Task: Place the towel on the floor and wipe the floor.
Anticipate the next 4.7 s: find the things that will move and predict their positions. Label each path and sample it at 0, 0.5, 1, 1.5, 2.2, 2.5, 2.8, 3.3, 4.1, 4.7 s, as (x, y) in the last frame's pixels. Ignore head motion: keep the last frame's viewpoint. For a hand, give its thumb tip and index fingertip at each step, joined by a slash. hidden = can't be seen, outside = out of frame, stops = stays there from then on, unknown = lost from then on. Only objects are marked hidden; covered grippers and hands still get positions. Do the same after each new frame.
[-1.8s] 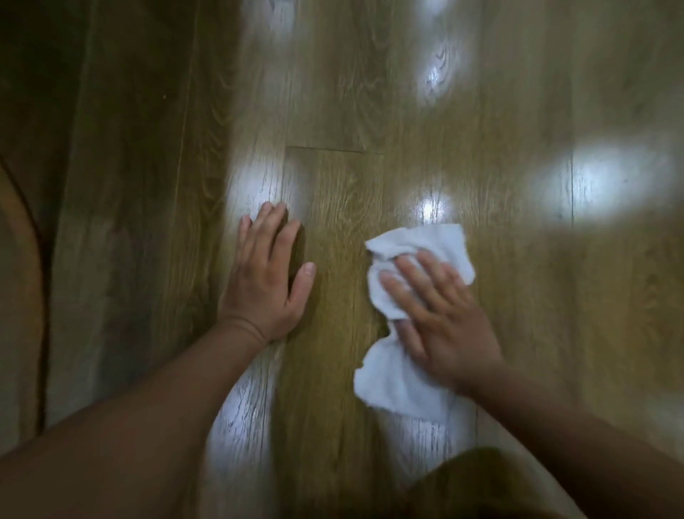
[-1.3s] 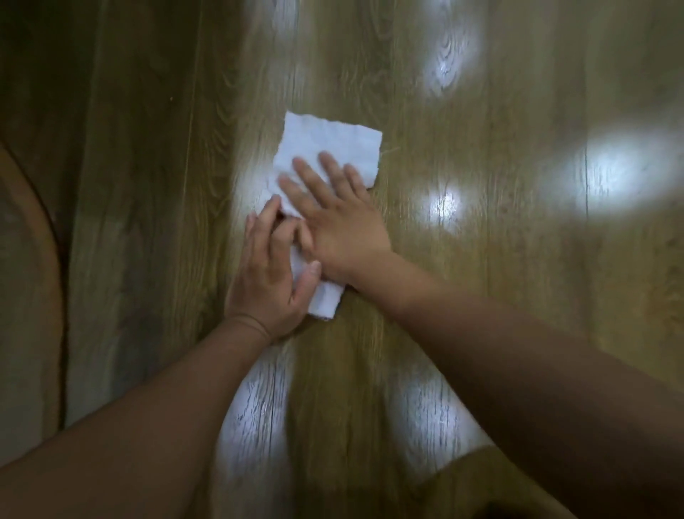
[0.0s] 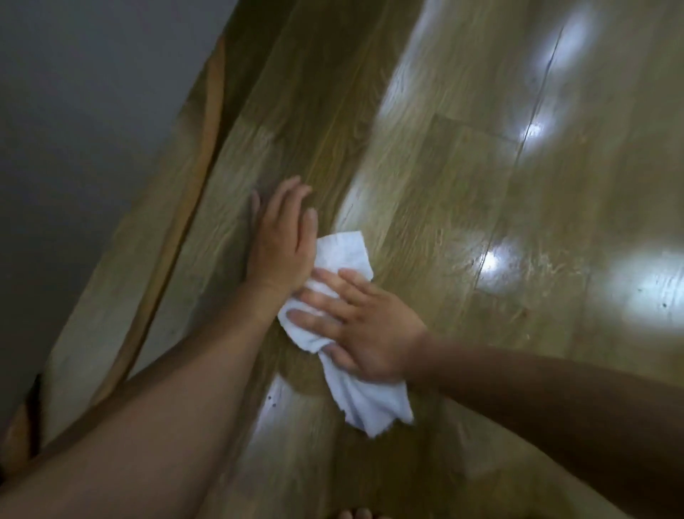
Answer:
white towel: (344, 326) (348, 249) (567, 132) (577, 94) (515, 24) (623, 111) (462, 58) (458, 49) (462, 32) (415, 24)
left hand: (308, 211)/(309, 193) (317, 218)/(304, 192) (477, 134)/(471, 101) (471, 138)/(465, 114) (465, 145)/(463, 114) (467, 145)/(464, 115) (463, 140)/(439, 109) (466, 142)/(434, 115) (464, 139)/(437, 106) (464, 140)/(434, 118)
right hand: (324, 344)/(297, 306) (316, 257)/(314, 215) (546, 115)/(560, 87) (549, 77)/(578, 49) (474, 18)/outside (580, 123)/(602, 86) (433, 60)/(427, 29) (430, 56)/(420, 27) (444, 32)/outside (384, 32)/(375, 15)

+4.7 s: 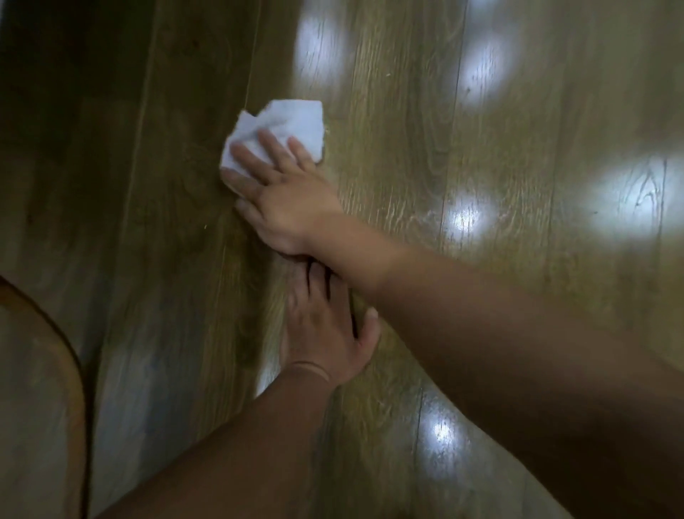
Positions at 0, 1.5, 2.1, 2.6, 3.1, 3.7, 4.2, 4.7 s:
white towel: (278, 166) (337, 121) (479, 119) (525, 196) (497, 359) (405, 261) (415, 160) (378, 80)
right hand: (241, 198)/(229, 166) (324, 124)/(281, 98) (464, 119)/(443, 84) (514, 199)/(486, 168) (495, 384)/(456, 350) (395, 283)/(364, 245) (398, 179)/(376, 140) (355, 93)/(333, 47)

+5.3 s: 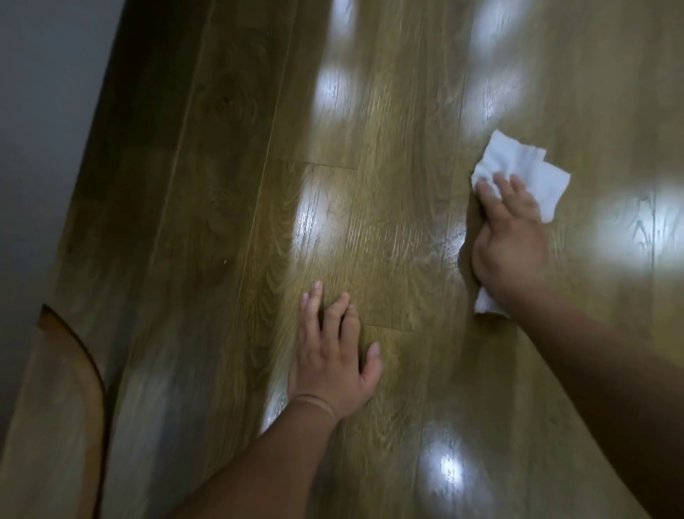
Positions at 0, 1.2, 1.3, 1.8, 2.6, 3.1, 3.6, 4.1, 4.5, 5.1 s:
white towel: (513, 209) (342, 96) (417, 97) (381, 100) (401, 86) (359, 90) (385, 101) (395, 95) (305, 109) (384, 95)
left hand: (369, 343)/(346, 310) (368, 202)/(346, 166) (368, 202)/(346, 165) (366, 203)/(344, 165) (366, 201)/(343, 161) (368, 202)/(343, 162) (368, 205)/(344, 166) (368, 206)/(353, 175) stops
right hand: (492, 222)/(483, 183) (339, 102)/(309, 84) (409, 109)/(388, 85) (374, 104)/(344, 81) (391, 95)/(372, 72) (346, 92)/(313, 62) (359, 104)/(338, 81) (396, 117)/(374, 98) (296, 127)/(275, 101) (350, 125)/(358, 77)

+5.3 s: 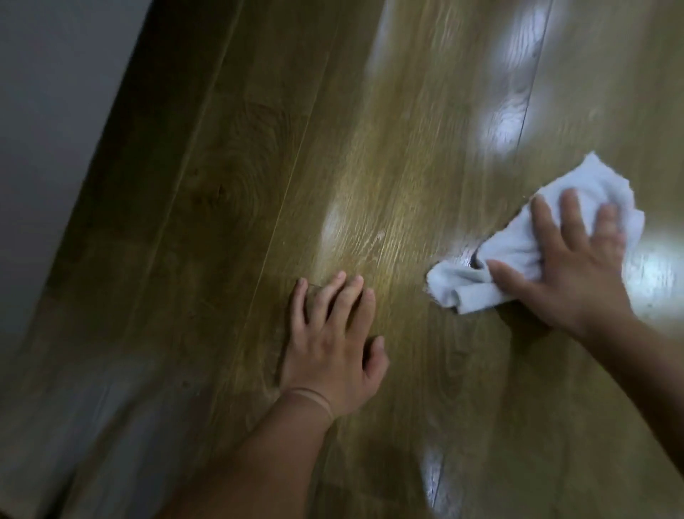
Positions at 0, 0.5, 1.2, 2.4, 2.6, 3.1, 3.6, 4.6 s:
white towel: (548, 244) (368, 186) (581, 306) (431, 141) (521, 180) (448, 137) (562, 226) (565, 210)
left hand: (376, 339)/(362, 292) (373, 339)/(364, 291) (425, 251)/(414, 197) (419, 263)/(389, 211) (421, 258)/(389, 198) stops
right hand: (489, 263)/(533, 199) (324, 199)/(354, 132) (530, 298)/(571, 247) (378, 147)/(408, 92) (487, 182)/(524, 130) (400, 145)/(427, 93) (508, 202)/(577, 177) (496, 209)/(550, 176)

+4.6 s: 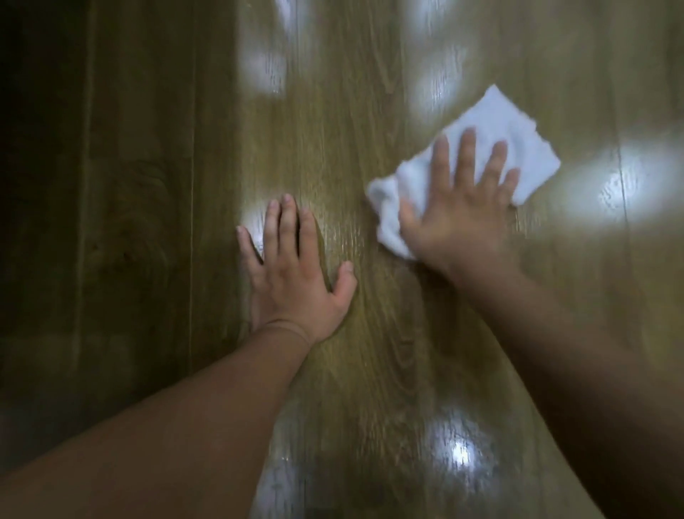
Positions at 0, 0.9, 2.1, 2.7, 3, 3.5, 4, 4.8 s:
white towel: (465, 174) (485, 212) (479, 188) (411, 143) (497, 278) (484, 322) (529, 339) (607, 318)
left hand: (346, 259)/(300, 209) (346, 263)/(300, 211) (346, 260)/(300, 211) (345, 262)/(302, 217) (346, 264)/(300, 213) (344, 261)/(299, 213) (350, 266)/(320, 226) (515, 313)/(504, 253)
right hand: (401, 193)/(445, 144) (430, 191)/(499, 158) (429, 218)/(447, 155) (361, 169)/(382, 110) (424, 293)/(466, 230) (433, 342)/(457, 281) (471, 352)/(516, 292) (561, 298)/(625, 265)

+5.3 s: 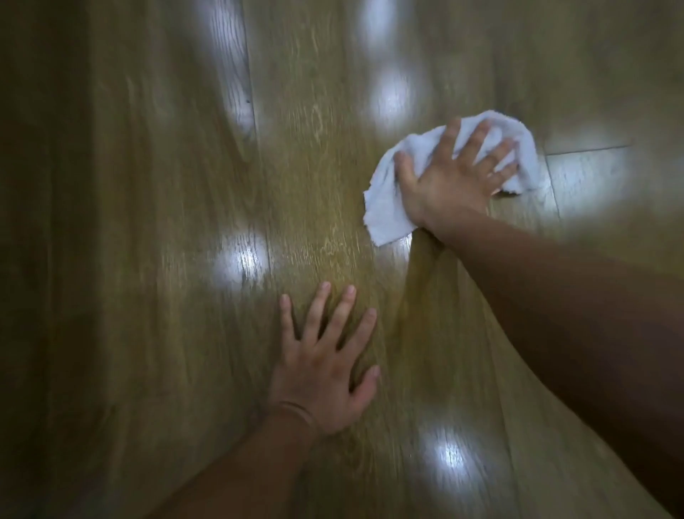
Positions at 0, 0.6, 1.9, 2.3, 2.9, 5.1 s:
white towel: (449, 171) (479, 283) (489, 332) (386, 228) (438, 341) (271, 202)
left hand: (372, 366)/(366, 309) (374, 364)/(367, 308) (371, 363)/(364, 306) (370, 364)/(363, 313) (372, 363)/(364, 311) (144, 368)/(105, 318)
right hand: (403, 154)/(458, 129) (429, 278)/(480, 247) (460, 337)/(466, 282) (357, 253)/(351, 206) (394, 340)/(391, 290) (256, 212)/(257, 162)

